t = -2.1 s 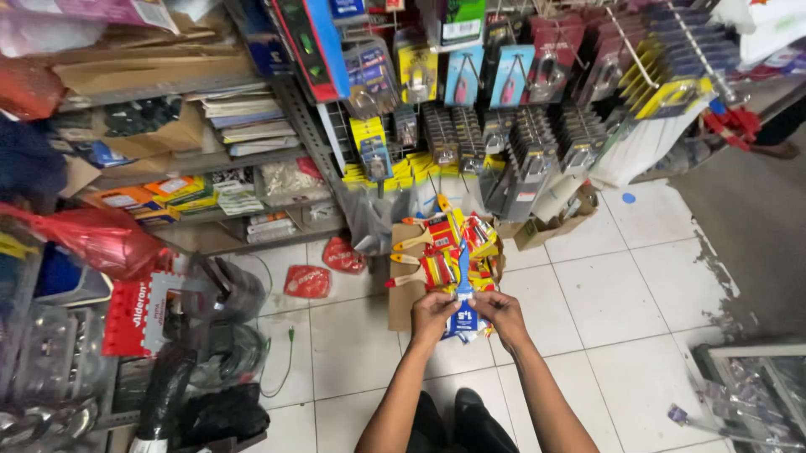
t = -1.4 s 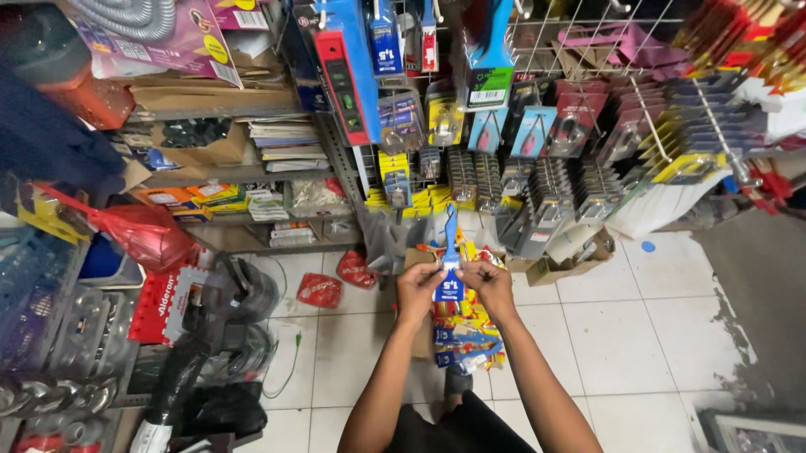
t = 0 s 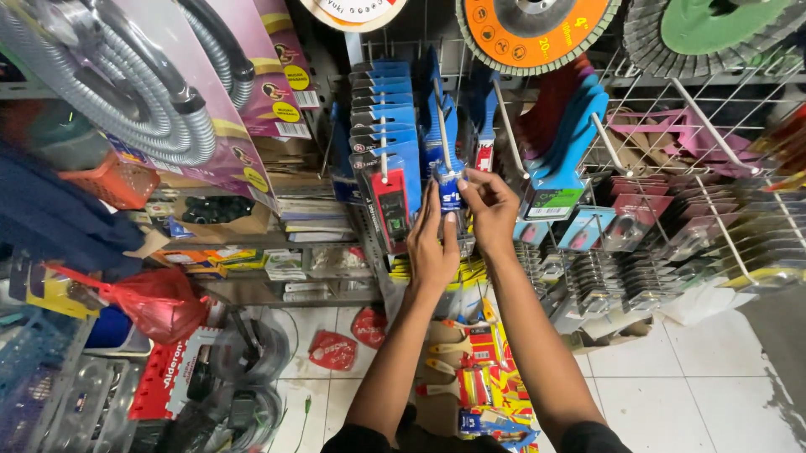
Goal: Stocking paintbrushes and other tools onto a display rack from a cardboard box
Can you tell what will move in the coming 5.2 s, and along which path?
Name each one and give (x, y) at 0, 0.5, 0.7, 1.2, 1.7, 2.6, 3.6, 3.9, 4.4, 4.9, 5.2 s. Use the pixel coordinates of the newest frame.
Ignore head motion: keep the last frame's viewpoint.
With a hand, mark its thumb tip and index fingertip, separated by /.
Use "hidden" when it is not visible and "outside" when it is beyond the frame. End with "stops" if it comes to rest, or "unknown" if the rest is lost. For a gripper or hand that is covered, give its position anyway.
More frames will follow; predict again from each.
blue 1.5-inch paintbrush: (447, 170) (442, 161) (438, 152) (438, 153) (431, 160) stops
left hand: (450, 213)/(438, 181) (452, 204)/(434, 171) (448, 192)/(429, 161) (449, 207)/(440, 178) (457, 312)/(460, 295) (497, 418)/(493, 402) outside outside outside outside outside
right hand: (456, 184)/(465, 169) (449, 173)/(457, 158) (448, 165)/(453, 150) (444, 169)/(455, 155) (496, 291)/(498, 281) (534, 402)/(533, 394) outside outside outside outside outside

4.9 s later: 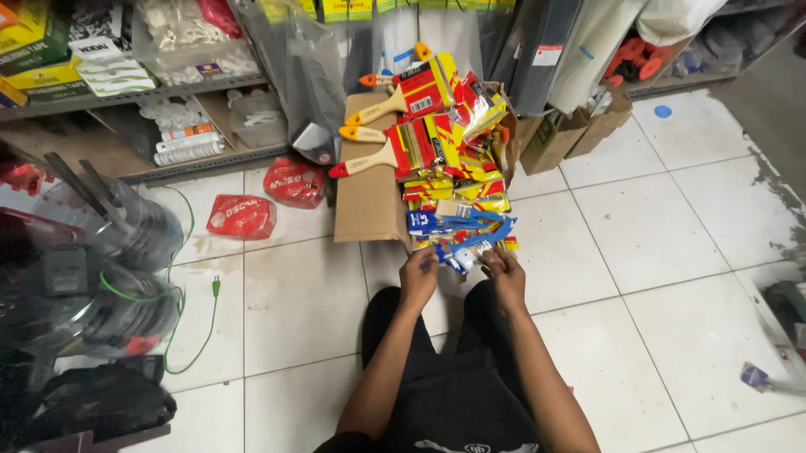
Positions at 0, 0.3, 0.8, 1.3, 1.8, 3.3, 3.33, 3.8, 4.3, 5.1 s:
blue 1.5-inch paintbrush: (463, 247) (469, 249) (470, 243) (466, 243) (466, 242) (467, 219) (466, 221) (456, 258) (462, 269) outside
left hand: (436, 257)/(434, 249) (445, 258)/(449, 247) (452, 259)/(452, 248) (453, 255)/(458, 243) (455, 257)/(456, 238) (467, 235)/(458, 223) (465, 236)/(457, 224) (453, 273)/(445, 262) (458, 283)/(451, 275) outside
right hand: (490, 259)/(498, 247) (494, 252)/(499, 243) (489, 238)/(490, 233) (487, 229)/(488, 231) (491, 228)/(490, 230) (474, 235)/(474, 226) (473, 237)/(473, 228) (461, 278)/(464, 264) (467, 288)/(474, 277) unknown

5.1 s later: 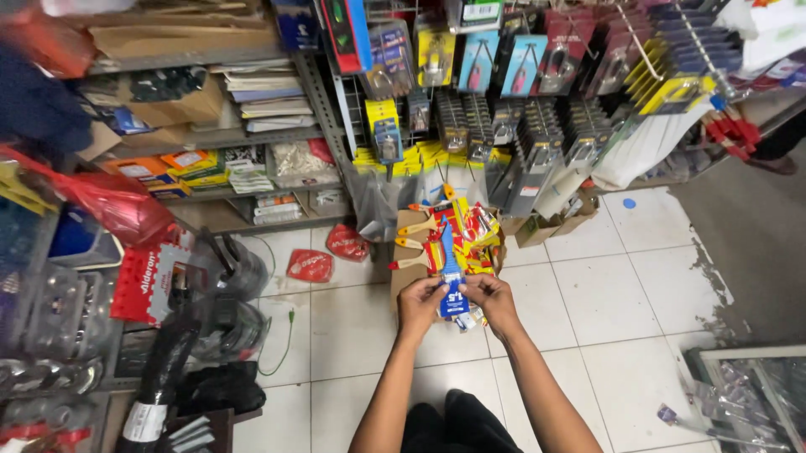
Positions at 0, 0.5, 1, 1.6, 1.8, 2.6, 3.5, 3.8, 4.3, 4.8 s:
blue 1.5-inch paintbrush: (451, 273) (439, 235) (434, 138) (415, 60) (413, 38) outside outside outside outside outside
left hand: (451, 290)/(444, 281) (442, 255)/(432, 241) (441, 147)/(428, 135) (405, 57)/(394, 38) (397, 27)/(385, 3) outside outside outside outside (405, 9)/outside
right hand: (455, 288)/(459, 279) (448, 248)/(452, 237) (448, 137)/(450, 125) (418, 56)/(422, 41) (412, 29)/(416, 15) outside outside outside outside outside

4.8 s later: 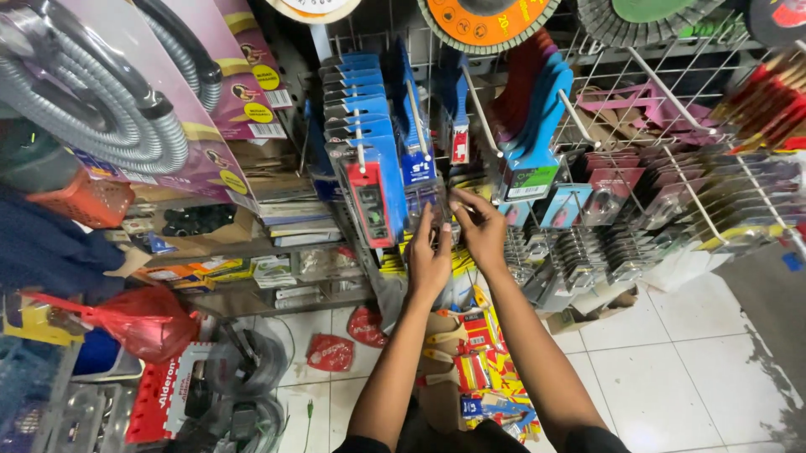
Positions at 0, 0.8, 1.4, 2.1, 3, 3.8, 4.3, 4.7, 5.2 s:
left hand: (447, 228)/(429, 204) (496, 370)/(498, 360) (480, 428)/(484, 416) outside (475, 448)/(477, 440) (502, 434)/(502, 433) (501, 443)/(504, 436) stops
right hand: (452, 206)/(455, 189) (540, 366)/(536, 352) (539, 427)/(538, 412) outside (516, 452)/(522, 441) (525, 431)/(531, 422) (525, 428)/(524, 417) (526, 424)/(526, 417) (531, 425)/(532, 423)

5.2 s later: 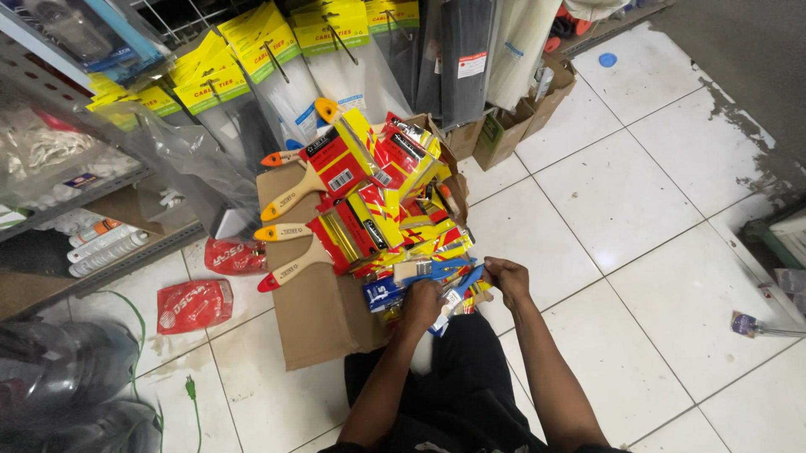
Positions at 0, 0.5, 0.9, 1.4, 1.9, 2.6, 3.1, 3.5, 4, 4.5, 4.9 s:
blue 1.5-inch paintbrush: (456, 294) (456, 290) (451, 273) (438, 255) (435, 253) (431, 255) (438, 260) (429, 323) (408, 380) outside hidden
left hand: (445, 301)/(445, 294) (445, 304)/(441, 292) (445, 288)/(439, 277) (438, 269)/(426, 258) (421, 262)/(427, 265) (434, 265)/(421, 251) (433, 274)/(426, 263) (431, 333)/(416, 312) (412, 389)/(397, 367) outside unknown
right hand: (486, 262)/(487, 259) (486, 252)/(489, 248) (469, 247)/(472, 237) (451, 267)/(454, 251) (443, 265)/(453, 238) (441, 268)/(437, 257) (447, 271)/(446, 260) (441, 333)/(440, 314) (418, 391)/(420, 368) outside unknown

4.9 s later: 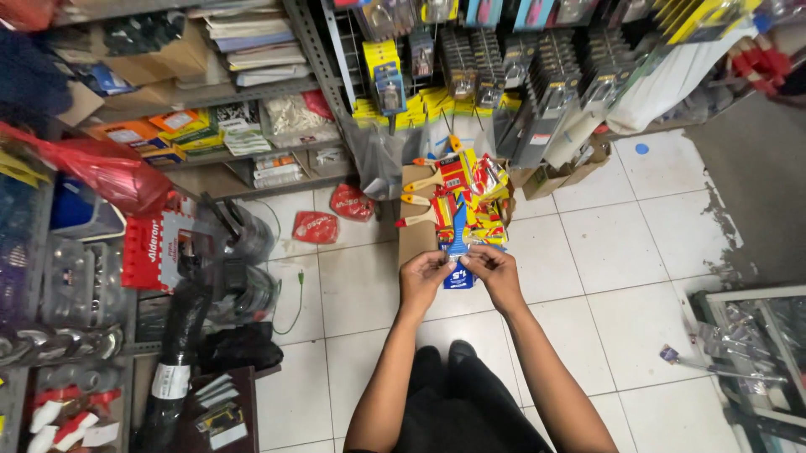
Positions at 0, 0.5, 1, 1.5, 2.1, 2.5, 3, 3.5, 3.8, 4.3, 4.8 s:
blue 1.5-inch paintbrush: (457, 247) (442, 175) (449, 60) outside outside outside outside outside outside outside outside
left hand: (458, 266)/(449, 253) (440, 195)/(428, 183) (446, 75)/(433, 69) (428, 13)/(415, 8) outside outside outside outside outside outside outside
right hand: (460, 261)/(466, 248) (448, 187)/(455, 174) (459, 71)/(462, 58) (439, 11)/outside outside outside outside outside outside outside outside

